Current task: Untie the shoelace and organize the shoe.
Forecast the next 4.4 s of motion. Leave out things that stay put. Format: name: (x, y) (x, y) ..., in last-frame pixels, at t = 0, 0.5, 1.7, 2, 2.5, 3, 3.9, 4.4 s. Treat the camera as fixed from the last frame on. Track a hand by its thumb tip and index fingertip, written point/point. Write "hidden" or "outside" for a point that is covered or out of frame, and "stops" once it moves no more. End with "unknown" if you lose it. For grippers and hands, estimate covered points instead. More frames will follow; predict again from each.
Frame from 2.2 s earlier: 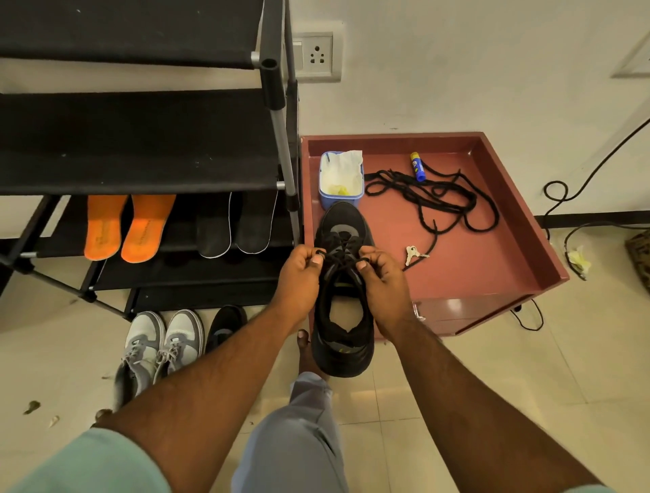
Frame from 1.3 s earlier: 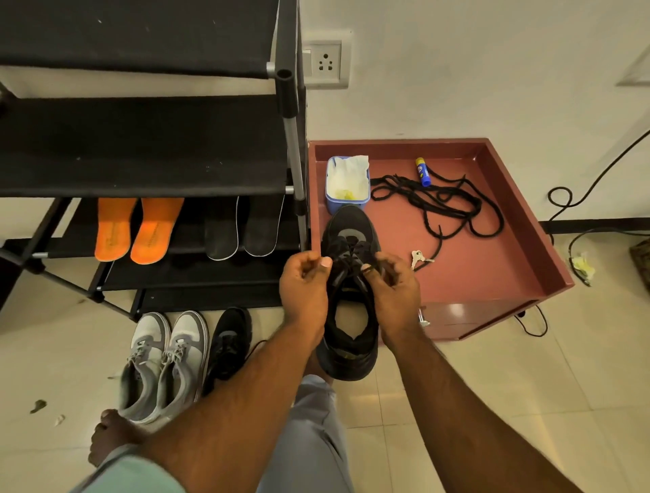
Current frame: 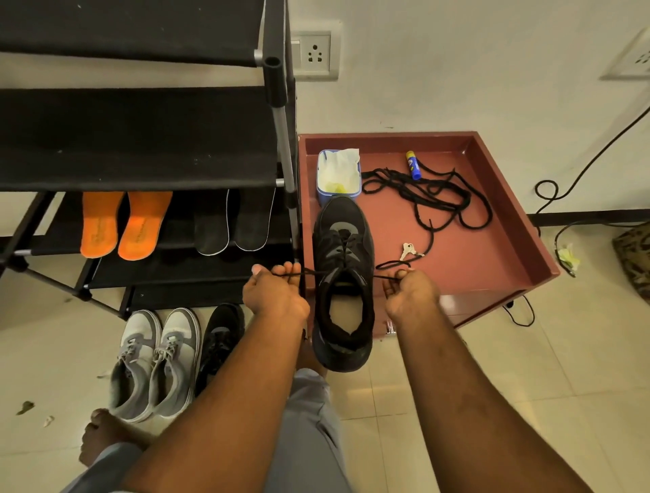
black lace-up sneaker: (343, 282) (343, 282) (373, 333) (379, 349) (378, 343) (357, 304) (352, 298) (351, 296)
left hand: (258, 268)/(270, 264) (306, 184)/(310, 178) outside outside (432, 119)/(401, 94) (364, 140)/(361, 124) (347, 323)/(364, 300) (371, 346)/(366, 338)
right hand: (400, 282)/(401, 268) (400, 201)/(398, 192) outside outside outside (394, 241)/(383, 233) (386, 300)/(381, 273) (350, 281)/(352, 287)

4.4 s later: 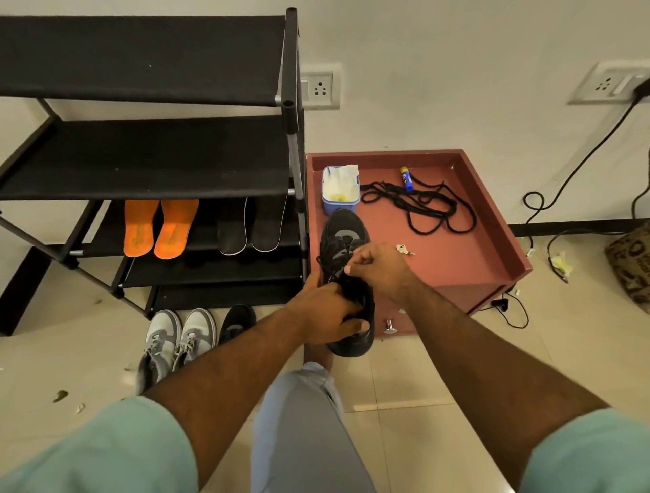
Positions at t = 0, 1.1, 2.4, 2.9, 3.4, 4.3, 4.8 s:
black lace-up sneaker: (347, 282) (344, 281) (345, 267) (345, 268) (347, 280) (229, 239) (249, 160)
left hand: (363, 321)/(360, 317) (334, 286)/(304, 265) (335, 291)/(342, 278) (335, 285)/(330, 268) (331, 283)/(332, 269) (168, 231)/(185, 219) unknown
right hand: (347, 269)/(348, 273) (351, 279)/(344, 268) (350, 273)/(345, 258) (358, 273)/(359, 259) (359, 291)/(353, 283) (242, 231)/(241, 224) (257, 136)/(263, 134)

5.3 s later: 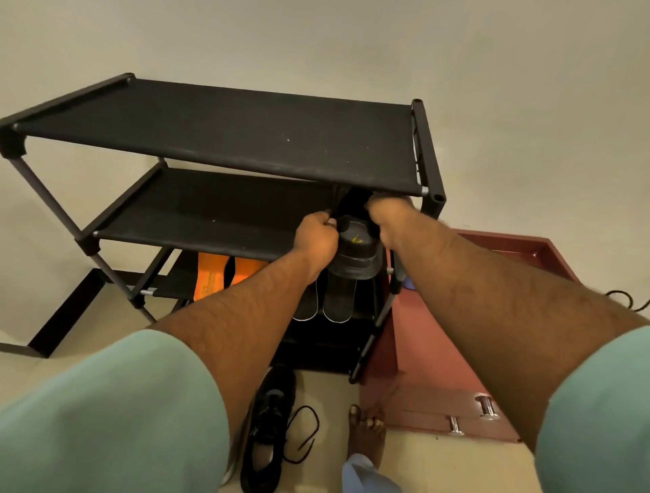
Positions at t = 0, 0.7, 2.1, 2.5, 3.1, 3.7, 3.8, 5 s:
black lace-up sneaker: (268, 429) (268, 429) (268, 457) (348, 421) (489, 389) (474, 373) (471, 372) (470, 377)
left hand: (331, 223)/(339, 219) (243, 397)/(253, 364) (268, 459)/(278, 424) (322, 426)/(334, 448) (440, 332)/(453, 354) (481, 368)/(467, 341) (478, 375)/(468, 354) (459, 339)/(462, 332)
right hand: (366, 202)/(362, 200) (290, 374)/(282, 356) (289, 450)/(286, 453) (369, 403)/(366, 396) (524, 373)/(516, 374) (510, 362)/(497, 364) (513, 364)/(503, 365) (499, 342)/(486, 339)

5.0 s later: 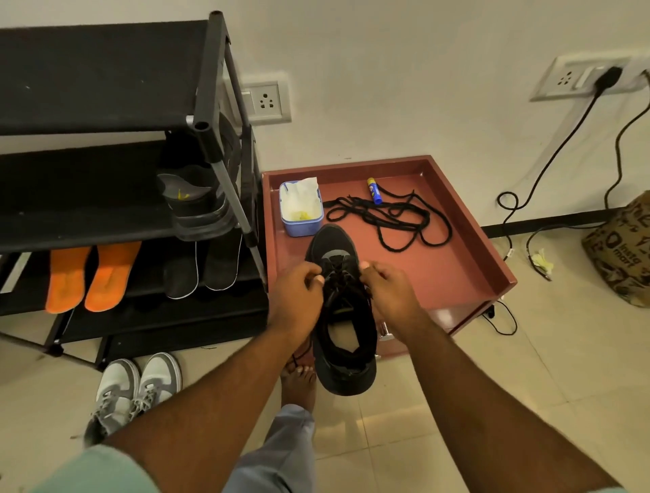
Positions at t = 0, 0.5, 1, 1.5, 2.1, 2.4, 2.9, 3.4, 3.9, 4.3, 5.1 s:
black lace-up sneaker: (340, 308) (341, 306) (340, 310) (333, 311) (333, 311) (329, 311) (328, 311) (328, 310) (329, 310) (330, 310) (326, 307)
left hand: (316, 275)/(321, 268) (325, 266)/(328, 261) (316, 266)/(318, 270) (324, 280)/(328, 275) (320, 273)/(325, 274) (315, 271)/(318, 274) (314, 268)/(317, 272) (316, 287)/(318, 280) (319, 283)/(324, 276) (314, 281)/(317, 286) (309, 279)/(313, 277)
right hand: (358, 268)/(350, 269) (348, 265)/(340, 259) (343, 268)/(341, 269) (348, 280)/(344, 275) (343, 274)/(338, 277) (344, 272)/(338, 273) (341, 275)/(339, 277) (339, 287)/(335, 277) (338, 283)/(332, 282) (341, 282)/(335, 282) (342, 273)/(333, 268)

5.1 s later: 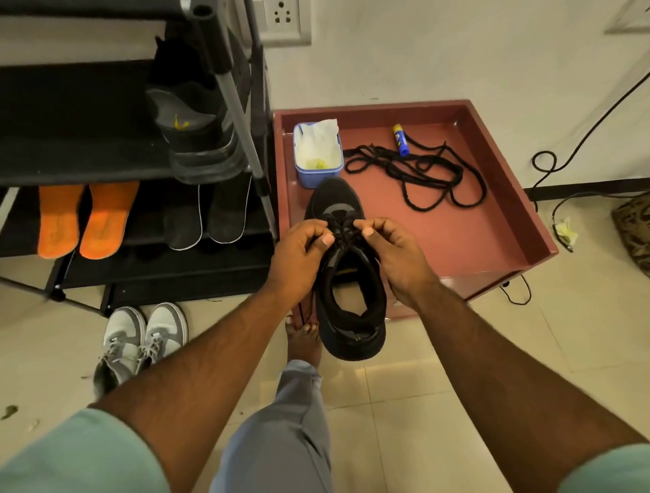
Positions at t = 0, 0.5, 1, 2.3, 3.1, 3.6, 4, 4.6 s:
black lace-up sneaker: (345, 268) (344, 269) (341, 268) (338, 271) (335, 268) (333, 266) stops
left hand: (328, 237)/(333, 235) (328, 242)/(331, 227) (325, 247)/(326, 242) (325, 246)/(333, 241) (318, 254)/(326, 241) (298, 235)/(307, 231) (312, 240)/(305, 223) (318, 248)/(320, 250)
right hand: (365, 232)/(355, 226) (355, 234)/(351, 229) (361, 250)/(368, 240) (350, 250)/(344, 240) (345, 246)/(342, 240) (353, 230)/(345, 224) (353, 232)/(354, 223) (348, 248)/(346, 250)

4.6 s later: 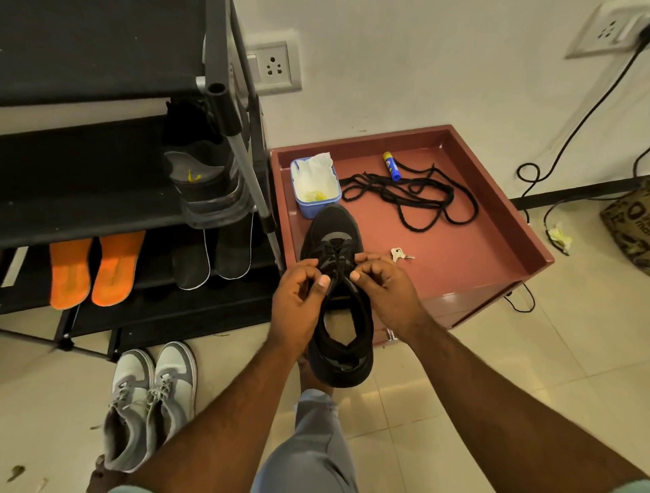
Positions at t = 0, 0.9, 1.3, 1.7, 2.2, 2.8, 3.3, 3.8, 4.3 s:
black lace-up sneaker: (337, 294) (337, 291) (337, 291) (336, 290) (334, 290) (336, 301) (356, 340) (364, 372) (364, 362)
left hand: (325, 277)/(327, 279) (233, 272)/(240, 276) (325, 281)/(325, 266) (308, 277)/(314, 281) (292, 287)/(297, 276) (321, 192)/(318, 196) outside outside (362, 181)/(340, 126)
right hand: (353, 274)/(351, 277) (350, 282)/(350, 258) (356, 275)/(349, 268) (366, 268)/(370, 274) (371, 271)/(378, 275) (367, 198)/(358, 176) (391, 20)/outside outside outside

